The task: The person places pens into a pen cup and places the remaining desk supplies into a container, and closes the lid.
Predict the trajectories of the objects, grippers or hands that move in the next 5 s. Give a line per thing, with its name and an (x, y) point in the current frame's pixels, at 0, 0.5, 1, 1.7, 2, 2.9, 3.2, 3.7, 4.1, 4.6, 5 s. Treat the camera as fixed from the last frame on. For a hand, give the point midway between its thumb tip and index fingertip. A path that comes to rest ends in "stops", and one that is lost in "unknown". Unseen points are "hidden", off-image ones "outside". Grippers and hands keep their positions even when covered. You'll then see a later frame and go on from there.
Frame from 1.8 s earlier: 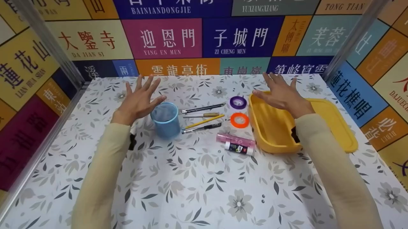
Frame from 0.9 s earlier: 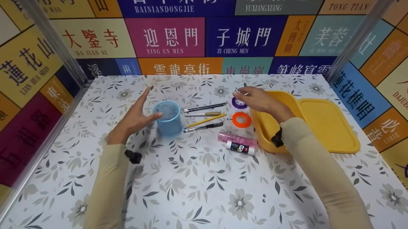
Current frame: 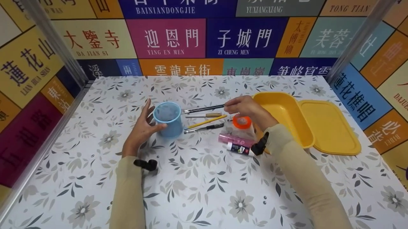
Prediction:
black-capped clear pen: (205, 128) (205, 128) (205, 128) (204, 128) (204, 128) (206, 122) (205, 118) (206, 115) (205, 112) (206, 105) (202, 98)
left hand: (163, 109) (166, 111) (170, 112) (172, 114) stops
right hand: (229, 105) (225, 110) (224, 115) (224, 119) (224, 121) (226, 120) (225, 114) (220, 101) (219, 95) (219, 85) (215, 77)

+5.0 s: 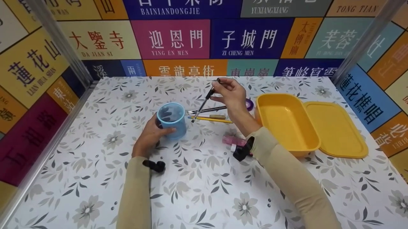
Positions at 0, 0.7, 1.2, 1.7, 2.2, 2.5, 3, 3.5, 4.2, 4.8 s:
black-capped clear pen: (207, 99) (193, 95) (190, 96) (184, 103) (180, 110) (179, 113) (179, 116) (179, 117) (176, 114) (176, 114)
right hand: (219, 79) (208, 73) (204, 76) (198, 84) (193, 92) (192, 96) (191, 98) (190, 101) (199, 97) (210, 100)

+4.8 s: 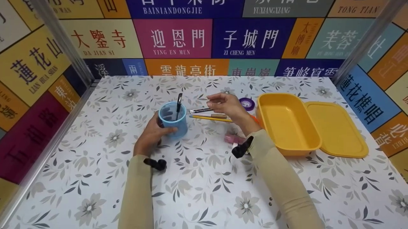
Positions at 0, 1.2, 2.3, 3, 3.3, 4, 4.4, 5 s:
yellow pencil: (212, 118) (212, 118) (212, 123) (211, 122) (211, 118) (210, 107) (211, 102) (208, 97)
right hand: (212, 99) (225, 108) (229, 118) (228, 117) (228, 112) (226, 91) (227, 83) (222, 76)

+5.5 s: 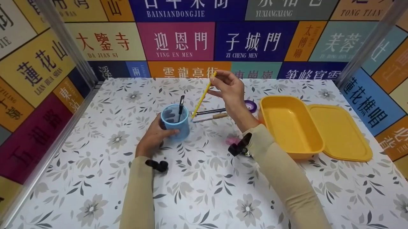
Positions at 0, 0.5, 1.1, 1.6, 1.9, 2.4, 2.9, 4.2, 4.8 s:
yellow pencil: (203, 96) (194, 92) (189, 103) (187, 108) (186, 111) stops
right hand: (217, 72) (208, 71) (200, 83) (198, 88) (197, 91) (195, 97) (202, 99) (223, 104) (227, 111)

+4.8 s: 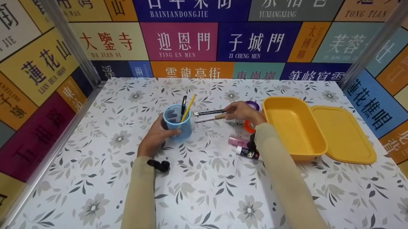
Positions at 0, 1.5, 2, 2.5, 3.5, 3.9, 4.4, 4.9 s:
white pen with tan cap: (213, 118) (213, 119) (212, 118) (212, 114) (213, 111) (215, 108) (211, 103) (206, 97)
right hand: (229, 111) (229, 115) (230, 114) (229, 111) (225, 94) (224, 91) (222, 86) (218, 77)

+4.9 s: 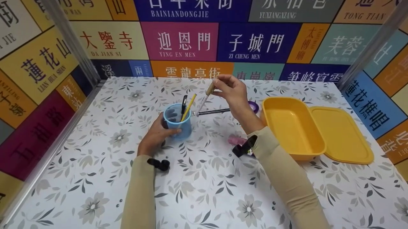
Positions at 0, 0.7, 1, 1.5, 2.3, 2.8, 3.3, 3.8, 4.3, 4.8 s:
white pen with tan cap: (207, 96) (193, 101) (191, 103) (190, 109) (186, 116) stops
right hand: (219, 77) (209, 83) (205, 86) (203, 93) (199, 98) (199, 98) (211, 92) (220, 88) (222, 95) (228, 100)

